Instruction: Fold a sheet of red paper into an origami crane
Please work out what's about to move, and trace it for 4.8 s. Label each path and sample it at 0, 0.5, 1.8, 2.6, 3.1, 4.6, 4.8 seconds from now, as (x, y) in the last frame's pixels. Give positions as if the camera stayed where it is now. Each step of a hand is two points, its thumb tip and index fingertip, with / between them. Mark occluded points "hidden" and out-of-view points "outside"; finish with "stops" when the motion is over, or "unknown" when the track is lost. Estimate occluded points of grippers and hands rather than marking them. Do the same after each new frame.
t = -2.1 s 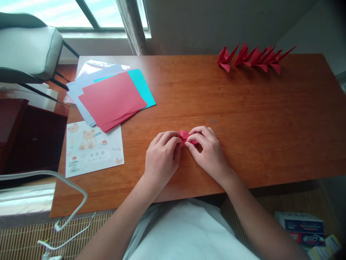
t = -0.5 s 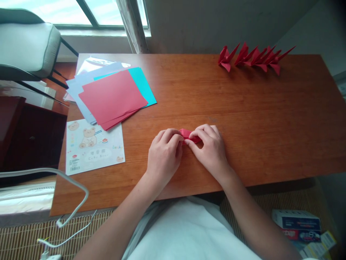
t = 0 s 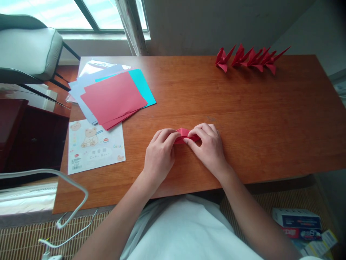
partly folded red paper crane: (183, 135) (185, 136) (188, 144) stops
left hand: (170, 143)/(182, 137) (180, 158)/(187, 145) (178, 154)/(186, 145) (184, 154)/(187, 150) (183, 153)/(185, 150) (184, 147)/(186, 148) (184, 147)/(186, 149)
right hand: (186, 138)/(189, 139) (189, 141)/(192, 142) (191, 155)/(185, 152) (192, 151)/(189, 150) (192, 152)/(188, 152) (191, 146)/(191, 149) (191, 146)/(191, 149)

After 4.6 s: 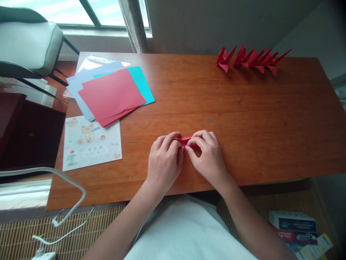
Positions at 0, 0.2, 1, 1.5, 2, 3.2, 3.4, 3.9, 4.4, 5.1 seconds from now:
left hand: (182, 147)/(183, 148) (181, 147)/(183, 149) (176, 151)/(177, 152) stops
right hand: (188, 146)/(188, 148) (189, 146)/(189, 149) (195, 151)/(189, 153) (187, 150)/(186, 153) (187, 148)/(186, 151) (194, 149)/(192, 151) (198, 149)/(194, 150) (195, 148)/(195, 150) (187, 146)/(187, 150) (188, 146)/(187, 149)

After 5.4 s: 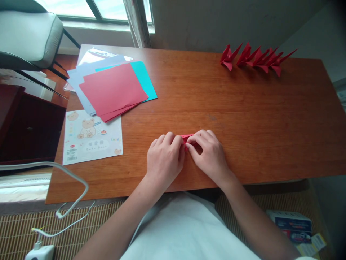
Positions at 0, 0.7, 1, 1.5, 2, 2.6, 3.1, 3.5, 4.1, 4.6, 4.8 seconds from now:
partly folded red paper crane: (185, 139) (188, 141) (186, 140) (183, 142) (183, 141) (183, 143) (184, 143) (187, 144) (187, 150) (181, 150) (181, 149)
left hand: (181, 145)/(180, 147) (181, 143)/(181, 145) (180, 144)/(180, 146) (172, 151)/(179, 144) (181, 161)/(185, 147) (177, 162)/(186, 151) (176, 161)/(184, 150) (178, 160)/(185, 149) (186, 157)/(187, 149) (187, 154)/(183, 144) (187, 155)/(180, 139)
right hand: (188, 144)/(188, 146) (200, 141)/(197, 141) (188, 144)/(187, 147) (188, 143)/(188, 147) (190, 142)/(182, 139) (190, 146)/(186, 145) (189, 147)/(187, 137) (197, 144)/(200, 142) (192, 158)/(191, 157) (195, 148)/(189, 148) (192, 143)/(188, 144)

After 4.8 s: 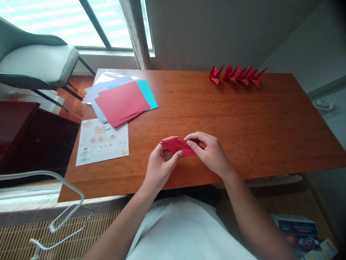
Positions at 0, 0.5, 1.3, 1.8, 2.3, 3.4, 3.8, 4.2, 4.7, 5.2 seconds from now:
left hand: (184, 151)/(178, 139) (160, 150)/(161, 139) (175, 155)/(182, 148) (176, 153)/(182, 149) (176, 149)/(180, 149) (177, 146)/(178, 147) stops
right hand: (188, 142)/(185, 143) (182, 138)/(179, 141) (184, 153)/(180, 151) (186, 153)/(180, 152) (185, 149)/(181, 151) (185, 146)/(184, 149) (186, 147)/(184, 149) (186, 148)/(185, 150) (187, 148)/(184, 149) (184, 146)/(184, 148)

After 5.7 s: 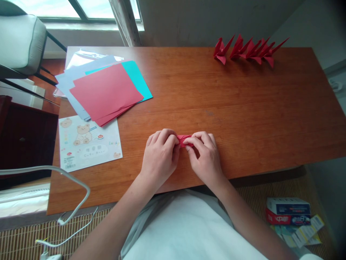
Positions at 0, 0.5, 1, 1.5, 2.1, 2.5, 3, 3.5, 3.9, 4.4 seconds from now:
left hand: (177, 144)/(178, 147) (177, 144)/(179, 146) (177, 144)/(179, 146) (176, 145)/(179, 145) (177, 143)/(180, 144) (172, 146)/(180, 143) (176, 144)/(180, 141) (169, 149)/(180, 141) (160, 152)/(162, 142) (184, 142)/(183, 142)
right hand: (190, 145)/(184, 144) (193, 144)/(186, 142) (197, 144)/(186, 140) (183, 143)/(181, 142) (183, 143)/(181, 142) (183, 143)/(181, 142) (184, 143)/(183, 138) (187, 137)/(186, 132) (184, 139)/(184, 141) (189, 136)/(193, 134)

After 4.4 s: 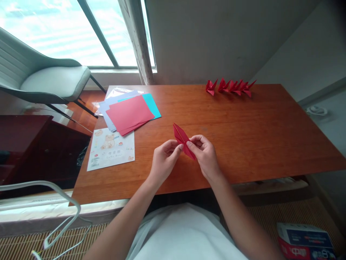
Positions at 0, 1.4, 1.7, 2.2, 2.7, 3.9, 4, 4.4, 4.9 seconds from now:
partly folded red paper crane: (184, 141) (177, 131) (179, 134) (182, 133) (181, 132) (182, 132) (181, 133) (182, 138) (190, 143)
left hand: (184, 147)/(183, 148) (180, 137)/(181, 138) (182, 136)/(180, 141) (185, 140)/(184, 139) (187, 140)/(183, 140) (183, 140)/(184, 140) (181, 140)/(184, 140) (177, 138)/(182, 136) (181, 142)/(183, 140)
right hand: (187, 142)/(191, 142) (182, 138)/(179, 135) (183, 140)/(182, 137) (187, 137)/(184, 136) (186, 140)/(182, 136) (186, 139)/(183, 136) (187, 138)/(183, 136) (188, 141)/(182, 136) (187, 146)/(184, 140)

